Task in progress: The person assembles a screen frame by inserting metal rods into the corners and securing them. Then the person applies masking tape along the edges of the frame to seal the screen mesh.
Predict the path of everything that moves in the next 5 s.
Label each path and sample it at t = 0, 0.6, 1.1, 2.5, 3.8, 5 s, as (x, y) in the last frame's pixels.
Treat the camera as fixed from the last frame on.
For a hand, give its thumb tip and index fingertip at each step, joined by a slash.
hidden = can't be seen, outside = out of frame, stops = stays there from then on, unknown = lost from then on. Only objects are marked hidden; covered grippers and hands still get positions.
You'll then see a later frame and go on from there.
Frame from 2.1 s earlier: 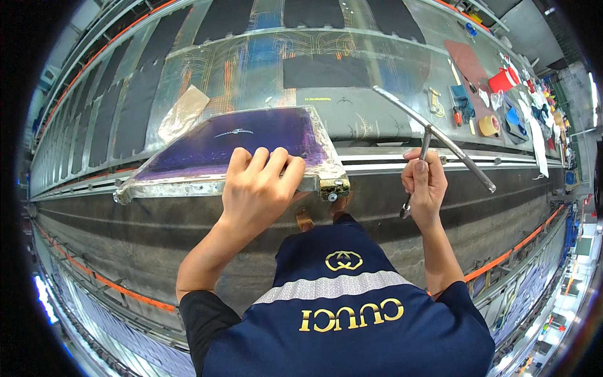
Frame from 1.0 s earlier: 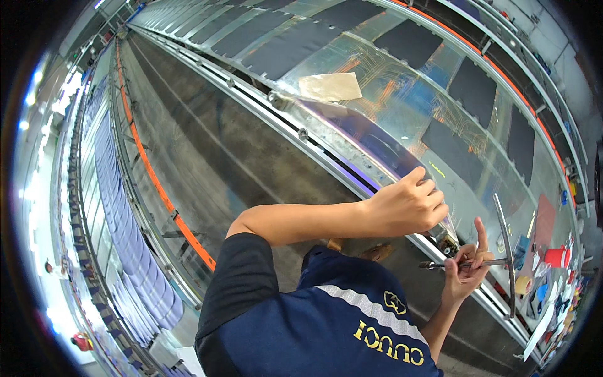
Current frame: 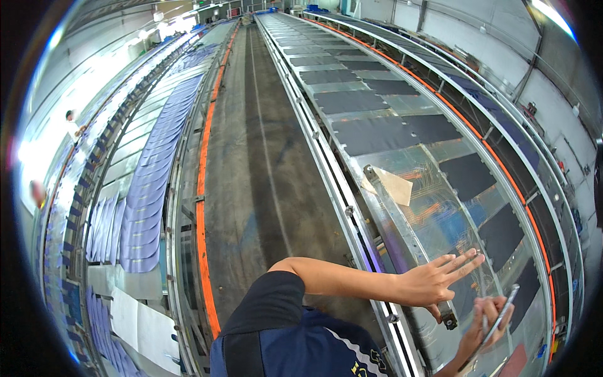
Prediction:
metal screen frame with purple mesh: (396, 240) (424, 244) (435, 239) (433, 250) (431, 250) (417, 224)
metal T-handle socket wrench: (488, 328) (463, 285) (482, 250) (351, 264) (329, 257) (354, 168)
left hand: (431, 317)/(435, 295) (449, 314)/(450, 286) (476, 283)/(496, 244) (336, 284)/(342, 271) (331, 276)/(327, 272) (389, 168)/(355, 162)
right hand: (480, 306)/(483, 304) (464, 319)/(483, 290) (462, 267)/(473, 261) (452, 235)/(449, 214) (451, 239)/(455, 221) (467, 264)/(470, 250)

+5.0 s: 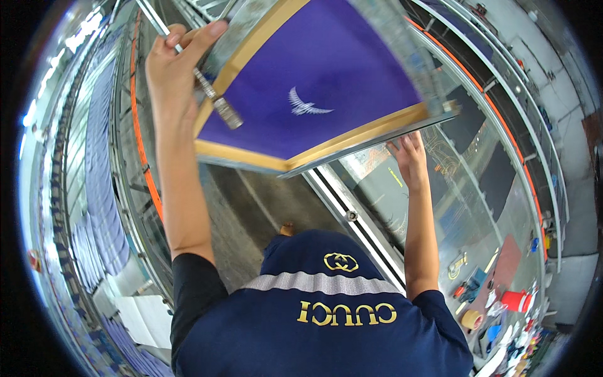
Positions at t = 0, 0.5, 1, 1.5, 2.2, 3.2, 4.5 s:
metal screen frame with purple mesh: (309, 90) (293, 152) (336, 153) (332, 153) (340, 145) (332, 155) (288, 207)
metal T-handle socket wrench: (179, 49) (287, 69) (299, 41) (362, 121) (345, 33) (294, 80) (194, 178)
left hand: (220, 32)/(181, 44) (288, 127)/(264, 109) (283, 91)/(281, 87) (322, 142)/(340, 97) (326, 135)/(337, 87) (292, 126)/(276, 132) (258, 213)/(226, 209)
right hand: (412, 136)/(413, 121) (351, 150)/(366, 116) (375, 144)/(375, 134) (372, 146)/(374, 136) (368, 146)/(371, 135) (344, 161)/(351, 147) (302, 222)/(311, 194)

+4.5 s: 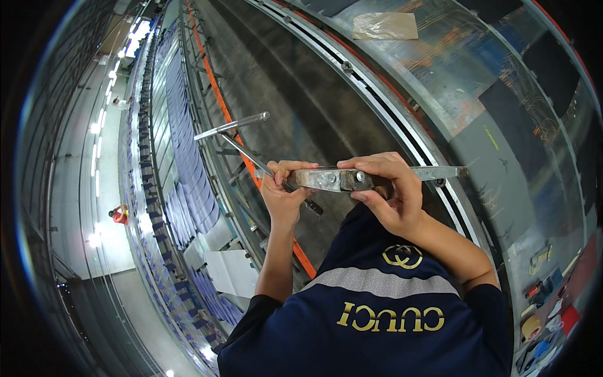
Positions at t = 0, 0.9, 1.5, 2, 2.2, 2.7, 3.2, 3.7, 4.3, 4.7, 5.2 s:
metal screen frame with purple mesh: (344, 179) (357, 159) (359, 168) (359, 153) (356, 124) (363, 87) (371, 83) (375, 87) (376, 100) (454, 91) (567, 302)
metal T-handle socket wrench: (247, 154) (245, 157) (256, 141) (226, 94) (235, 116) (352, 84) (403, 88) (400, 96) (310, 126) (204, 136) (389, 98)
left hand: (318, 182)/(283, 180) (315, 188)/(282, 181) (321, 177)/(285, 170) (260, 116)/(275, 128) (255, 144)/(279, 143) (348, 147)/(328, 96) (375, 153)/(356, 110) (376, 162)/(354, 116) (359, 170)/(336, 129) (243, 148)/(210, 124) (377, 127)/(383, 113)
right hand: (351, 200)/(358, 169) (350, 226)/(354, 198) (352, 188)/(363, 131) (380, 116)/(392, 68) (404, 68)/(420, 32) (421, 56)/(443, 24) (449, 54)/(472, 23) (451, 68)/(477, 31) (443, 76)/(469, 36) (521, 80)/(549, 57) unknown

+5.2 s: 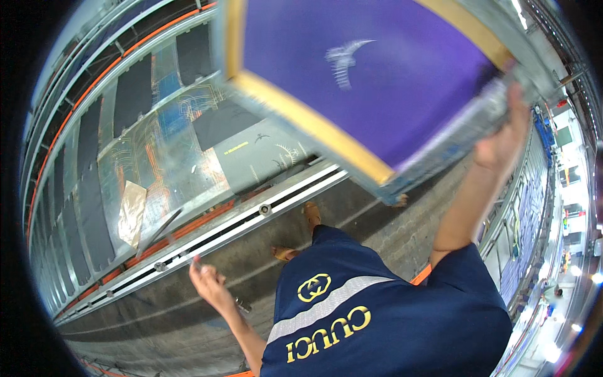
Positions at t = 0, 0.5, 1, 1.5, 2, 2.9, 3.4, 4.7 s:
metal screen frame with purple mesh: (363, 66) (506, 141) (518, 175) (507, 136) (468, 30) (366, 36) (391, 28) (358, 21)
metal T-handle socket wrench: (179, 253) (337, 151) (350, 126) (361, 122) stops
left hand: (204, 268)/(194, 258) (333, 173)/(331, 161) (354, 132)/(346, 126) (361, 127)/(352, 123) (424, 81)/(412, 74) (331, 45)/(333, 46) (326, 3)/(347, 14) (337, 12)/outside
right hand: (513, 82)/(512, 72) (560, 185)/(562, 184) (561, 220)/(563, 223) (559, 192)/(560, 190) (538, 109)/(533, 95) (447, 60)/(441, 60) (483, 56)/(479, 58) (429, 2)/outside

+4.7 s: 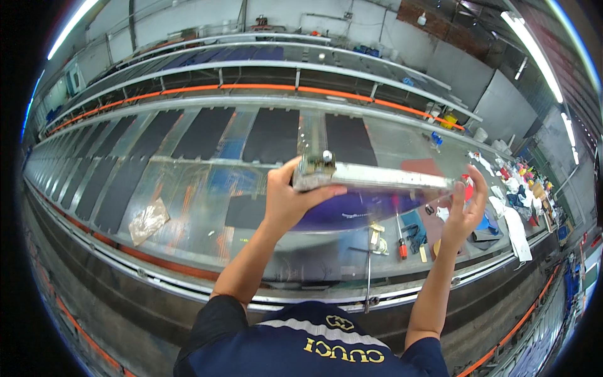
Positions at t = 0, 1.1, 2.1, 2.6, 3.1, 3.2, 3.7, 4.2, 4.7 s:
metal screen frame with purple mesh: (363, 200) (361, 195) (370, 199) (386, 194) (387, 202) (387, 200) (377, 213) (426, 269) (445, 335)
metal T-handle socket wrench: (368, 273) (368, 273) (368, 273) (368, 273) (368, 273) (368, 273) (368, 273) (362, 271) (356, 269)
left hand: (341, 189)/(329, 168) (358, 210)/(343, 187) (340, 217)/(333, 214) (330, 208)/(322, 205) (327, 219)/(321, 211) (329, 219)/(322, 211) (333, 240)/(325, 230) (403, 301)/(409, 299) (365, 277)/(354, 280)
right hand: (454, 182)/(466, 170) (353, 205)/(361, 183) (341, 257)/(352, 232) (329, 249)/(351, 210) (335, 250)/(341, 222) (335, 250)/(340, 226) (480, 203)/(491, 181) (430, 315)/(426, 311) outside

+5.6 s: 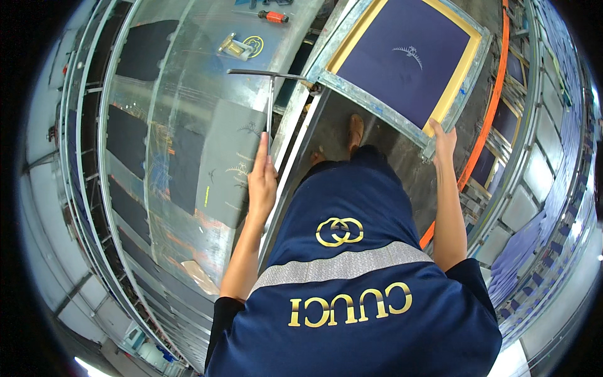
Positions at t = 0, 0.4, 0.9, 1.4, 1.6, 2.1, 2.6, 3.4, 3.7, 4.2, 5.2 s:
metal screen frame with purple mesh: (405, 58) (407, 62) (406, 63) (406, 63) (406, 63) (427, 59) (444, 28) (447, 93) (454, 182) (455, 193) (441, 193)
metal T-handle socket wrench: (270, 108) (284, 104) (289, 108) (273, 106) (277, 101) (259, 89) (267, 64) (276, 62) stops
left hand: (269, 157)/(259, 133) (272, 155)/(270, 131) (277, 160)/(277, 135) (275, 156)/(274, 132) (271, 152)/(266, 129) (261, 119)/(257, 110) (259, 85)/(258, 76) unknown
right hand: (432, 121)/(439, 116) (432, 122)/(439, 118) (431, 123)/(438, 118) (430, 124)/(436, 120) (430, 125)/(437, 120) (445, 129)/(449, 126) (467, 127)/(469, 119) (447, 173)/(434, 171) (462, 189)/(480, 176) (433, 209)/(469, 209) (421, 213)/(448, 226)

